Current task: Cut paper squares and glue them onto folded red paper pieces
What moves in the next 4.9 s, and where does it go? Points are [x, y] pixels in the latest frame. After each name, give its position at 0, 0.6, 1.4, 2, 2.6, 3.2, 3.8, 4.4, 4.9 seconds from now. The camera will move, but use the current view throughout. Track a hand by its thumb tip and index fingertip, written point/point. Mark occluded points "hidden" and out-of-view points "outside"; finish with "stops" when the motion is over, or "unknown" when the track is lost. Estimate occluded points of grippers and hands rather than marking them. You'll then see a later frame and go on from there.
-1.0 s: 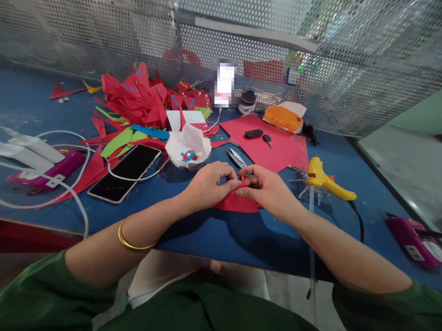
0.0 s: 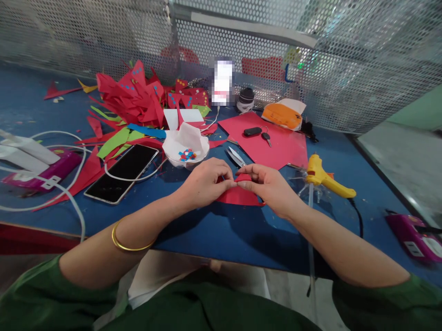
folded red paper piece: [240, 194] [248, 194] [240, 193] [248, 187] [251, 186] [250, 182] [242, 181] [238, 176] [236, 172]
yellow hot glue gun: [322, 176] [322, 176] [322, 176] [322, 176] [322, 176] [322, 176] [319, 171] [326, 146] [289, 151]
left hand: [234, 182]/[230, 188] [255, 182]/[258, 181] [235, 150]/[227, 168] [248, 177]/[243, 182] [249, 173]/[244, 180] [239, 173]/[247, 170] [241, 166]/[243, 167] [237, 163]/[239, 163] [232, 159]/[236, 161]
right hand: [237, 182]/[236, 174] [245, 185]/[244, 157] [239, 183]/[241, 161] [250, 175]/[249, 161] [251, 172]/[251, 161] [260, 165]/[259, 155] [324, 178]/[321, 174] [320, 164]/[318, 152] [275, 158]/[266, 162]

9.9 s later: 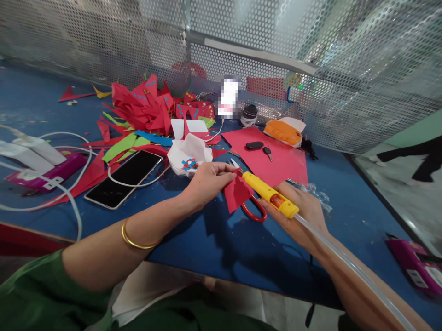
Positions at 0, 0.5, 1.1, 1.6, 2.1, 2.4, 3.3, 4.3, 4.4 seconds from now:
folded red paper piece: [237, 192] [237, 192] [236, 192] [235, 190] [237, 184] [238, 182] [244, 179] [259, 193] [259, 195]
yellow hot glue gun: [271, 195] [272, 194] [269, 196] [272, 195] [321, 170] [315, 185] [321, 195] stops
left hand: [236, 175]/[243, 176] [236, 175]/[243, 174] [236, 174]/[243, 174] [235, 173]/[241, 172] [234, 171]/[238, 169] [235, 170]/[239, 168] [237, 168]/[235, 163] [251, 188]/[245, 194] [252, 188]/[246, 196]
right hand: [261, 198]/[273, 203] [261, 197]/[272, 200] [261, 198]/[273, 204] [262, 197]/[277, 204] [302, 176]/[304, 182] [314, 195]/[312, 186] [258, 178]/[265, 172] [256, 187]/[256, 184] [255, 188]/[256, 183]

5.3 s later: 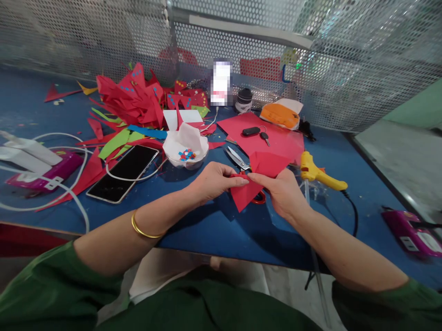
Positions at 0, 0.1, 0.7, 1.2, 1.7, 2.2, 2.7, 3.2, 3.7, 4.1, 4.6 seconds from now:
folded red paper piece: [253, 182] [253, 182] [255, 179] [254, 180] [253, 181] [252, 179] [240, 190] [238, 190] [239, 191] [245, 180] [224, 200]
left hand: [251, 181]/[241, 188] [250, 181]/[242, 187] [251, 167]/[245, 184] [249, 179]/[242, 187] [248, 175]/[239, 187] [245, 172]/[238, 182] [248, 173]/[239, 178] [242, 166]/[237, 178] [244, 165]/[239, 176] [240, 171]/[237, 174] [224, 188]/[222, 193]
right hand: [249, 174]/[250, 168] [249, 173]/[251, 168] [252, 170]/[253, 163] [249, 172]/[252, 167] [250, 171]/[252, 167] [249, 172]/[249, 167] [239, 184]/[236, 168] [244, 178]/[242, 169] [250, 171]/[251, 170] [265, 161]/[266, 158] [313, 188]/[311, 181]

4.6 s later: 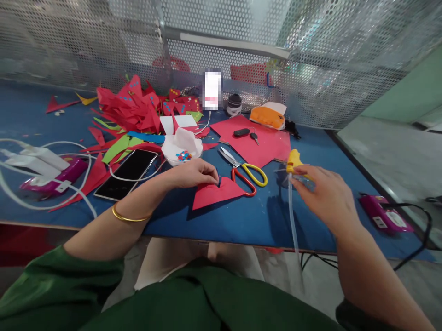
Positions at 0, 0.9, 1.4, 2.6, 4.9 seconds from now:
left hand: [217, 183]/[217, 187] [201, 202]/[208, 201] [202, 206]/[207, 208] [208, 207]/[209, 208] unknown
right hand: [293, 177]/[291, 173] [224, 204]/[220, 201] [224, 209]/[218, 209] [218, 207]/[216, 208] [225, 201]/[229, 206]

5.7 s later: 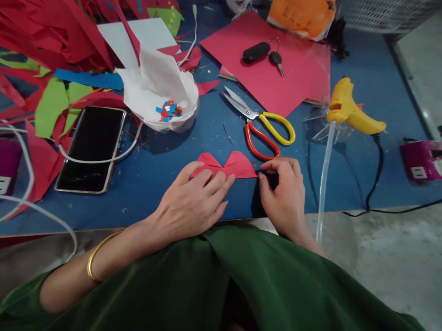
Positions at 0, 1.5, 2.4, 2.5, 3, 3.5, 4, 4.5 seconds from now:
left hand: [226, 199]/[234, 179] [200, 175]/[199, 181] [178, 181]/[187, 177] [188, 193]/[204, 180] [179, 202]/[187, 184] [208, 204]/[194, 198] [129, 144]/[143, 185] [189, 142]/[206, 121]
right hand: [264, 174]/[263, 168] [217, 209]/[218, 181] [212, 213]/[209, 182] [212, 213]/[209, 182] [216, 209]/[210, 182] stops

